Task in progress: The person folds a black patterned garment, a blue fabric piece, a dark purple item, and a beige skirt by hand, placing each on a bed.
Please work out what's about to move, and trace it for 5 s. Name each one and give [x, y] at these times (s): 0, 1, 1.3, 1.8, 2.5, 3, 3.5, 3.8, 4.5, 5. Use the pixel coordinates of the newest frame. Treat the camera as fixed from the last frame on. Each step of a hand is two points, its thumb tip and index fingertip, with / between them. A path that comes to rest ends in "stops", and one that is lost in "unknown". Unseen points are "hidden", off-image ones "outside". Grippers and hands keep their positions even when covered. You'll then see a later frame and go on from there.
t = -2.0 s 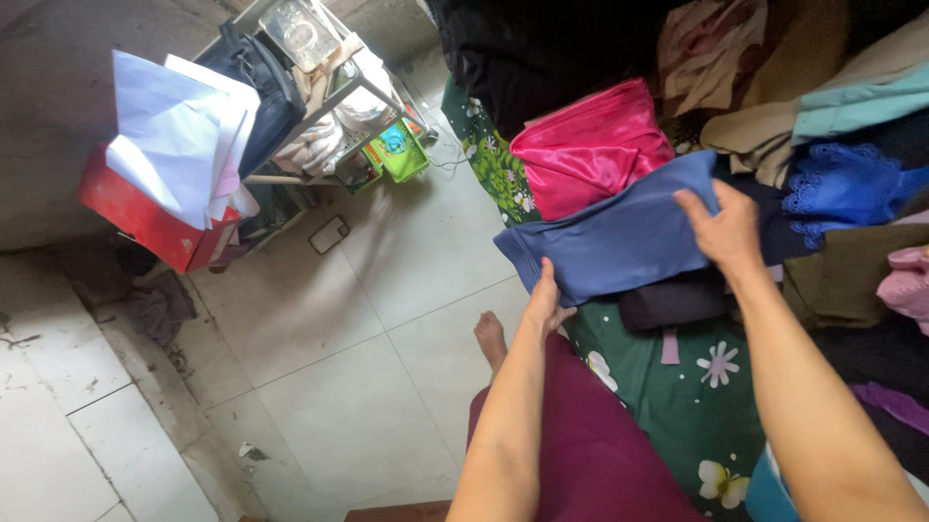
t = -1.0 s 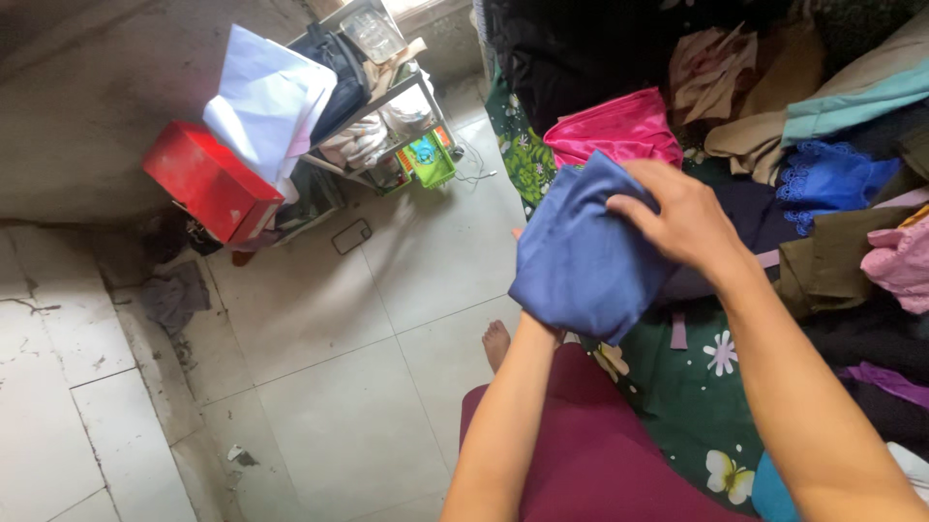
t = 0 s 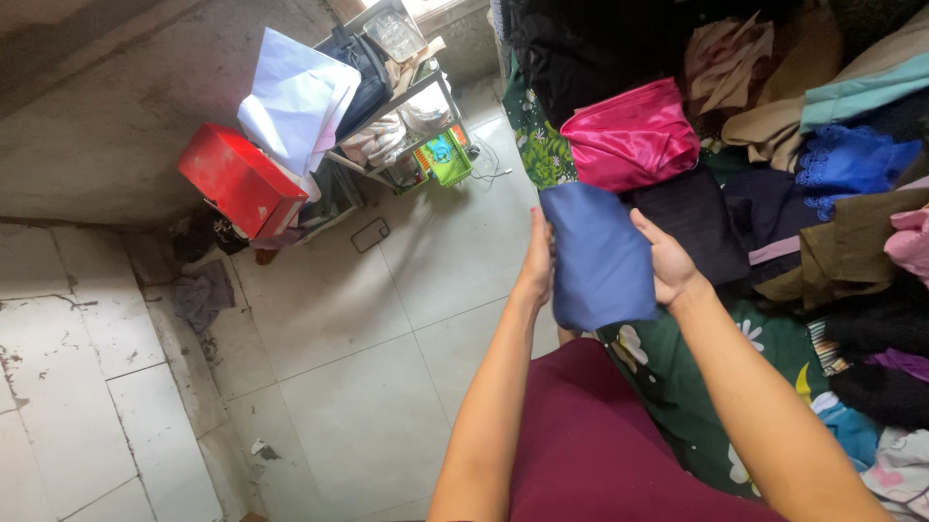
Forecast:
blue fabric piece: [598, 258] [639, 197] [632, 155] [631, 136] [625, 142] stops
olive green garment: [845, 254] [845, 254] [845, 254] [845, 254] [845, 254] [840, 257] [849, 281] [835, 290] stops
left hand: [538, 210]/[567, 211] [582, 204]/[591, 200] [604, 168]/[566, 150] [610, 171]/[596, 137] [768, 231]/[790, 191] [741, 269]/[750, 236] [713, 300]/[710, 278] [704, 330]/[700, 307] [704, 310]/[711, 267] [697, 305]/[706, 262]
right hand: [633, 212]/[590, 223] [657, 198]/[663, 177] [647, 173]/[681, 158] [632, 188]/[670, 149] [797, 199]/[838, 192] [805, 270]/[820, 260] [874, 286]/[895, 288] [844, 316]/[855, 310] [732, 250]/[750, 228] [765, 269]/[778, 256]

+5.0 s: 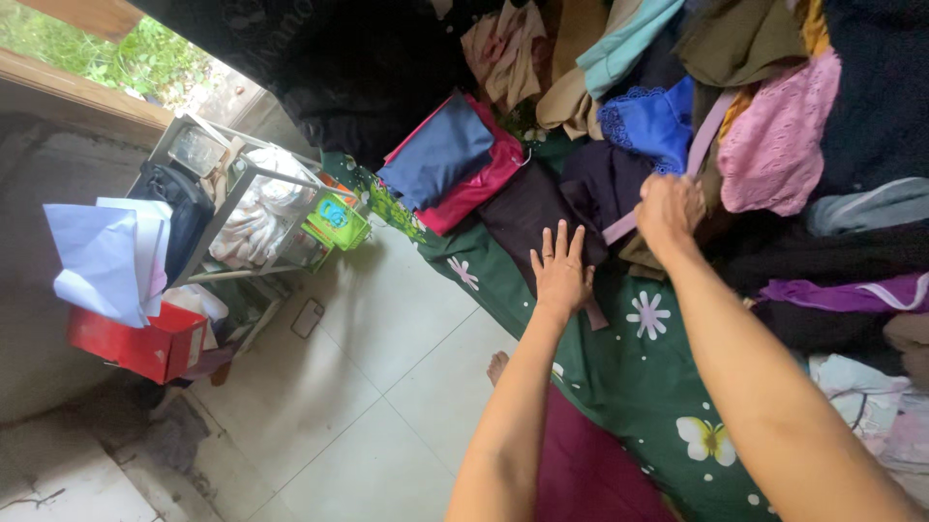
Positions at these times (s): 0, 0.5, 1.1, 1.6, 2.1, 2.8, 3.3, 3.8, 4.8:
dark purple garment: [605, 181] [600, 176] [690, 225] [530, 399] [438, 365] [432, 424] [423, 439] [466, 400] [466, 396]
left hand: [593, 271]/[581, 227] [586, 273]/[575, 226] [588, 279]/[573, 236] [516, 366]/[441, 276] [378, 370]/[415, 339] [355, 381]/[404, 331] [418, 365]/[449, 331] [416, 344]/[446, 317] [462, 345]/[471, 333]
right hand: [644, 206]/[648, 189] [629, 192]/[649, 173] [773, 236]/[756, 213] [570, 345]/[542, 339] [581, 269]/[542, 255] [483, 410]/[440, 390] [446, 442]/[440, 391] [491, 378]/[496, 360] [506, 348]/[506, 325]

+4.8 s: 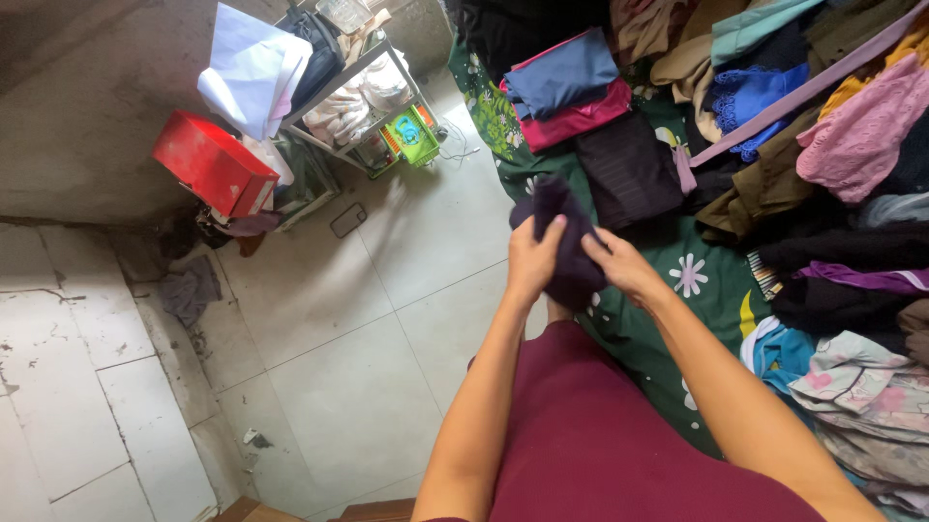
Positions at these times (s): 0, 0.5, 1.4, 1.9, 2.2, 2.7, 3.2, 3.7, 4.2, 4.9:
dark purple garment: [562, 244] [610, 238] [661, 136] [614, 206] [594, 197] [586, 195] [619, 169] [632, 169] [591, 109] [537, 71]
left hand: [558, 215]/[562, 215] [608, 239]/[613, 222] [577, 166]/[600, 131] [561, 282]/[577, 265] [569, 259]/[573, 262] [548, 257]/[552, 258] [614, 204]/[585, 177] [615, 175]/[615, 183] [538, 119]/[507, 121] [539, 88]/[520, 57]
right hand: [582, 239]/[579, 229] [616, 256]/[632, 167] [708, 166]/[691, 131] [658, 276]/[656, 265] [613, 176]/[600, 164] [637, 170]/[630, 165] [631, 201]/[632, 198] [617, 210]/[680, 169] [612, 68]/[612, 50] [560, 72]/[586, 36]

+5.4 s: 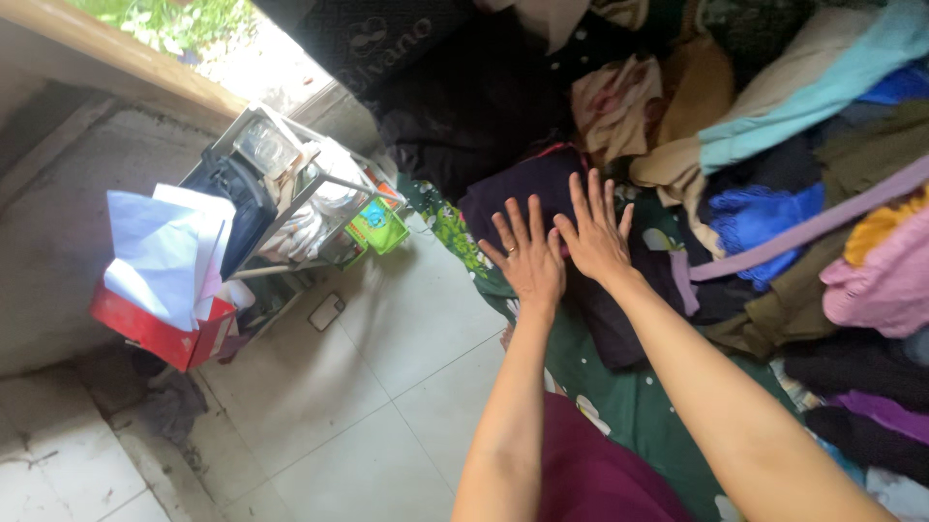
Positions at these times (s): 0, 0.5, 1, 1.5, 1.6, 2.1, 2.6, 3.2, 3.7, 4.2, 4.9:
black garment: [769, 167] [769, 167] [739, 186] [716, 192] [731, 199] [657, 312] [648, 331] [663, 322] [657, 322] [662, 321] [581, 405]
left hand: [555, 232]/[530, 200] [662, 253]/[655, 203] [684, 286]/[672, 230] [680, 314]/[658, 269] [675, 308]/[655, 270] [586, 300]/[638, 287] [531, 326]/[582, 292] [583, 359]/[562, 364] [596, 382]/[585, 374] [570, 400]/[571, 396] [547, 382]/[565, 348]
right hand: [555, 223]/[574, 178] [708, 189]/[746, 150] [715, 227]/[754, 234] [732, 220]/[753, 207] [749, 230]/[776, 213] [702, 436]/[711, 402] [723, 358]/[719, 352] [749, 363]/[749, 346] [741, 360]/[733, 353] [748, 355]/[753, 353] outside/[532, 471]

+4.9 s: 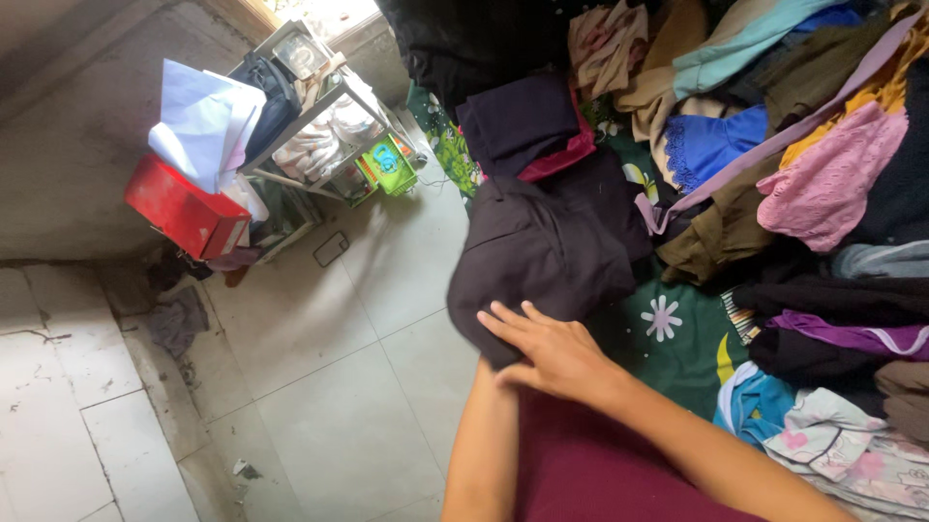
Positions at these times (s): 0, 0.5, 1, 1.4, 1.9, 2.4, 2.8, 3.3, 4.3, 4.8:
black garment: [540, 264] [563, 246] [582, 210] [588, 197] [565, 153] outside outside [482, 9] stops
beige skirt: [647, 99] [647, 99] [647, 99] [647, 99] [647, 99] [647, 99] [647, 99] [647, 99] [663, 103] [667, 204]
left hand: [515, 254]/[537, 236] [541, 256]/[563, 250] [504, 246]/[540, 246] [518, 216]/[532, 211] [491, 170]/[483, 166] outside/[412, 5] [448, 36]/[400, 24] [466, 38]/[439, 11] [606, 165]/[608, 148] [618, 182]/[669, 208]
right hand: [524, 363]/[487, 308] [594, 241]/[575, 230] [611, 212]/[583, 207] [595, 218]/[577, 205] [610, 132]/[601, 121] outside [481, 30]/outside [471, 21]/outside [679, 138]/[690, 132] [673, 261]/[704, 237]

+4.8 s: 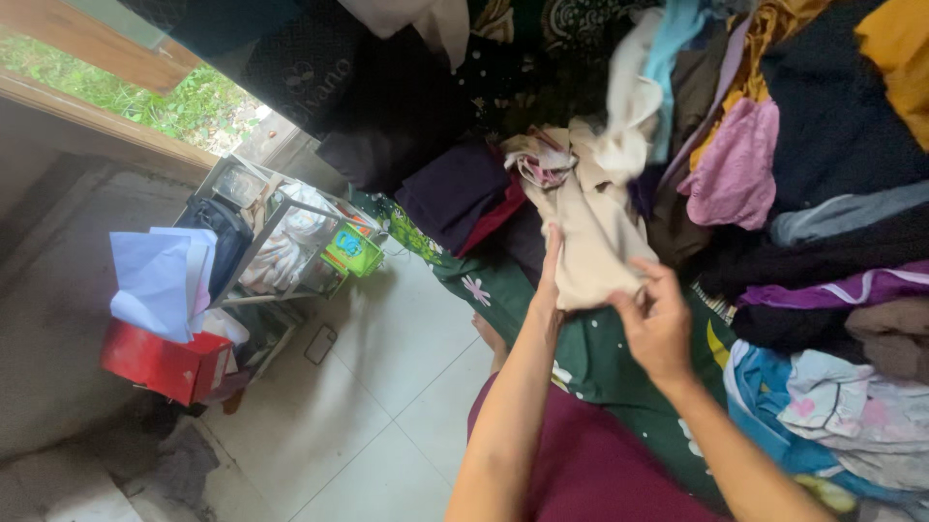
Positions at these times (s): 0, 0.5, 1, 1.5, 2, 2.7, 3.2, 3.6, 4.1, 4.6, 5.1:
beige skirt: [595, 239] [599, 307] [587, 331] [515, 342] [451, 357] [379, 375] [367, 411] [357, 396] [351, 409] [328, 478] [371, 465]
left hand: [550, 230]/[602, 238] [561, 262]/[596, 266] [554, 382]/[572, 353] [489, 383]/[484, 339] [458, 409]/[405, 354] [307, 417]/[307, 403] [332, 486]/[327, 430] [320, 448]/[305, 406] [275, 451]/[259, 473] [274, 495]/[294, 472] [329, 467]/[319, 450]
right hand: [613, 293]/[632, 264] [590, 449]/[577, 428] [647, 281]/[595, 283] [545, 323]/[514, 320] [493, 357]/[465, 345] [433, 347]/[414, 322] [411, 305]/[399, 322] [379, 300]/[364, 298] [375, 312]/[392, 310] [370, 449]/[308, 387] [378, 390]/[353, 385]

